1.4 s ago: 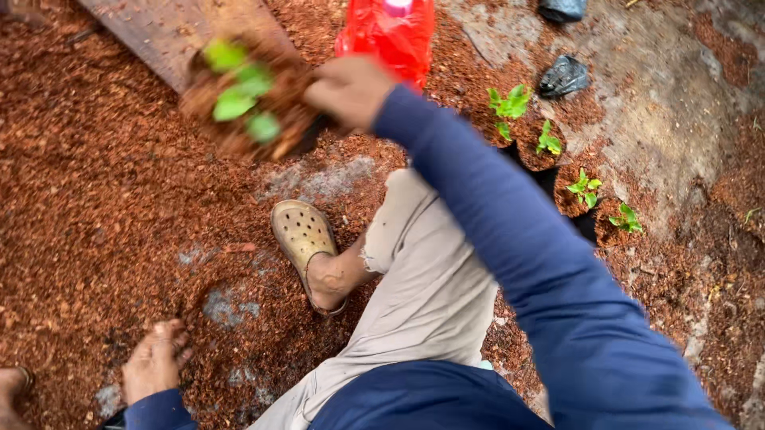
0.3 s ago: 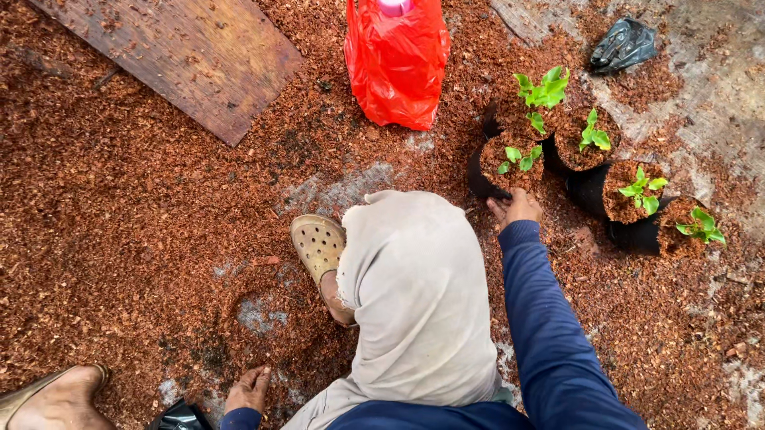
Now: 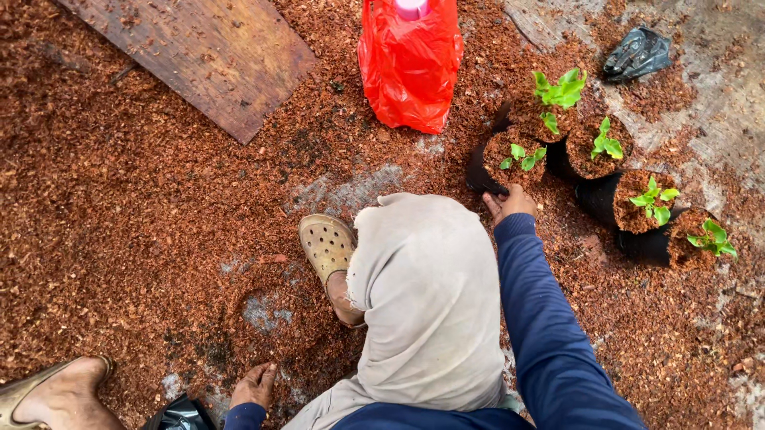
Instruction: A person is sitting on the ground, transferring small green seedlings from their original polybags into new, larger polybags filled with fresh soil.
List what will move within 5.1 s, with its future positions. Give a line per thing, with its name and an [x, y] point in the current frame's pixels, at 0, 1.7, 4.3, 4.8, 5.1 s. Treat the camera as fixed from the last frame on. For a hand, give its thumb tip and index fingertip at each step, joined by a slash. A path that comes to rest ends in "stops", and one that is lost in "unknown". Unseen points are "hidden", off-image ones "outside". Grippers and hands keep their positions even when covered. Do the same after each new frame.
large black polybag of reddish soil: hidden outside hidden [253, 304] [253, 304]
left hand: [279, 369]/[275, 370] outside outside outside outside
right hand: [499, 203]/[507, 202] [298, 269]/[300, 259] unknown

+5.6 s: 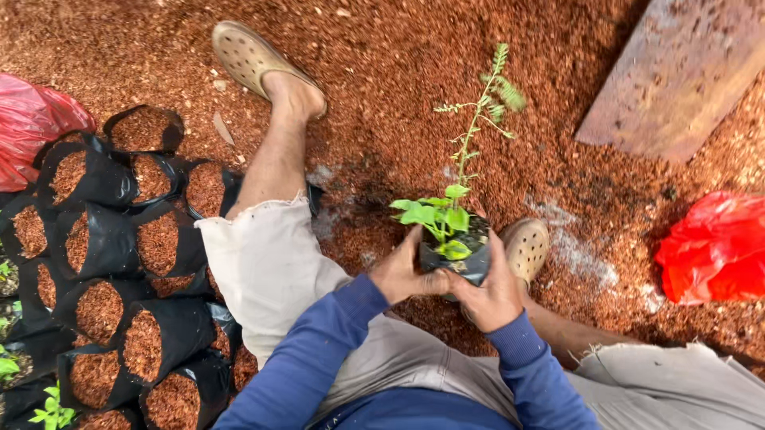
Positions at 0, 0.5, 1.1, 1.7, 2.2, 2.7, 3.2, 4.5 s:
green seedling with root ball: [445, 223] [456, 247] [455, 243] [453, 250] [449, 226] [449, 196] [427, 193] [424, 191]
small black plastic polybag: [458, 256] [452, 286] [450, 281] [438, 285] [446, 261] [461, 230] [457, 216] [462, 211]
thin feathery weed sprig: [480, 113] [533, 174] [536, 169] [612, 185] hidden hidden hidden hidden
left hand: [453, 299]/[434, 225] [472, 297]/[457, 250] [468, 292]/[462, 248] [452, 299]/[440, 251] [467, 267]/[435, 218] [467, 230]/[454, 208] [443, 201]/[433, 196] [418, 192]/[428, 190]
right hand: [436, 280]/[472, 229] [494, 239]/[490, 245] [494, 232]/[494, 242] [565, 206]/[567, 215] [593, 208]/[586, 199] [455, 245]/[467, 222] [455, 240]/[470, 214] [503, 244]/[511, 234]

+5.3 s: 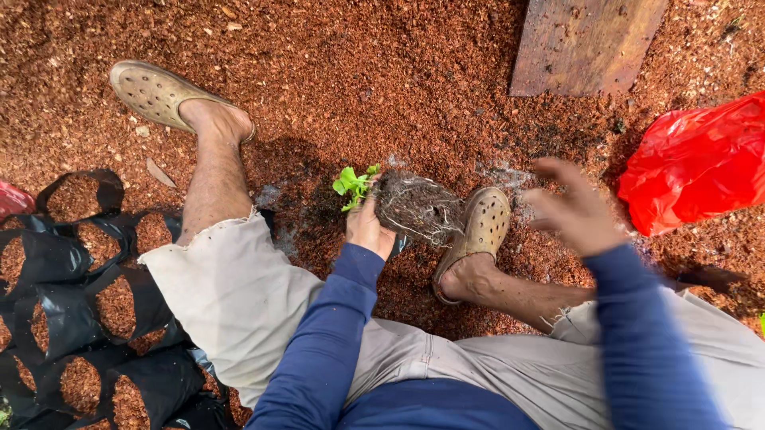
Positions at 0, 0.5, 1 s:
left hand: [377, 193]/[385, 187] [423, 204]/[401, 191] [419, 200]/[373, 199]
right hand: [505, 248]/[502, 215] [423, 213]/[432, 187] [430, 217]/[436, 191]

